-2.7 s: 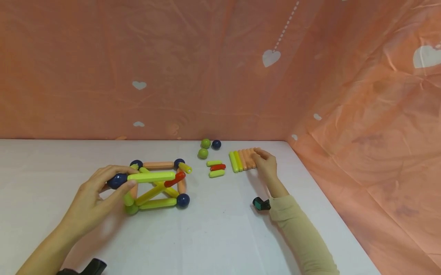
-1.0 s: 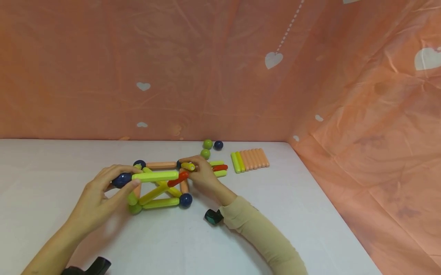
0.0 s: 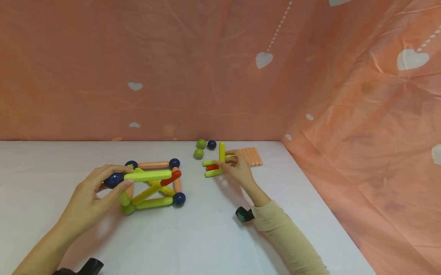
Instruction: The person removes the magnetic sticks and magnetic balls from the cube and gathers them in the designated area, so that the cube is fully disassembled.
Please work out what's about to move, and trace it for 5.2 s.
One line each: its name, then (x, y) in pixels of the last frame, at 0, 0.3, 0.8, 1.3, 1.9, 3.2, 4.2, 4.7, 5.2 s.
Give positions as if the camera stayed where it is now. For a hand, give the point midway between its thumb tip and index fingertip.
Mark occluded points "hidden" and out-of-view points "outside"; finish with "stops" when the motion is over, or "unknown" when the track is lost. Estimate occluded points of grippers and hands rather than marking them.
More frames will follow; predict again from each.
long yellow magnetic stick: (222, 154) (233, 154) (249, 151) (261, 151) (260, 153) stops
short red magnetic stick: (172, 178) (172, 178) (172, 178) (172, 178) (172, 178) (172, 178) (172, 180) (177, 175) (201, 174)
right hand: (218, 158) (231, 157) (249, 153) (261, 152) (260, 155) (195, 159) (164, 180) (173, 175) (200, 174)

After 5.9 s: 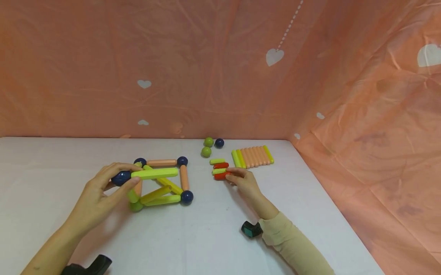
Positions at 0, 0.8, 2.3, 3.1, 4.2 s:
long lime-green magnetic stick: (155, 173) (155, 173) (159, 182) (196, 171) hidden
left hand: (137, 176) (137, 176) (135, 171) (133, 168) unknown
right hand: (224, 173) (197, 165) (165, 183) (200, 174) unknown

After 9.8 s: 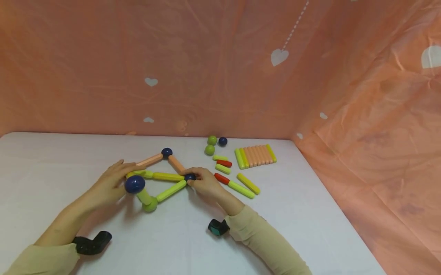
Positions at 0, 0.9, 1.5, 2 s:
dark blue magnetic ball: (135, 184) (188, 186) stops
long lime-green magnetic stick: (144, 197) (184, 198) stops
magnetic stick-and-ball cube frame: (159, 176) (160, 187) (160, 187) hidden
left hand: (136, 179) (157, 203) (159, 202) unknown
right hand: (182, 178) (198, 172) (223, 182) unknown

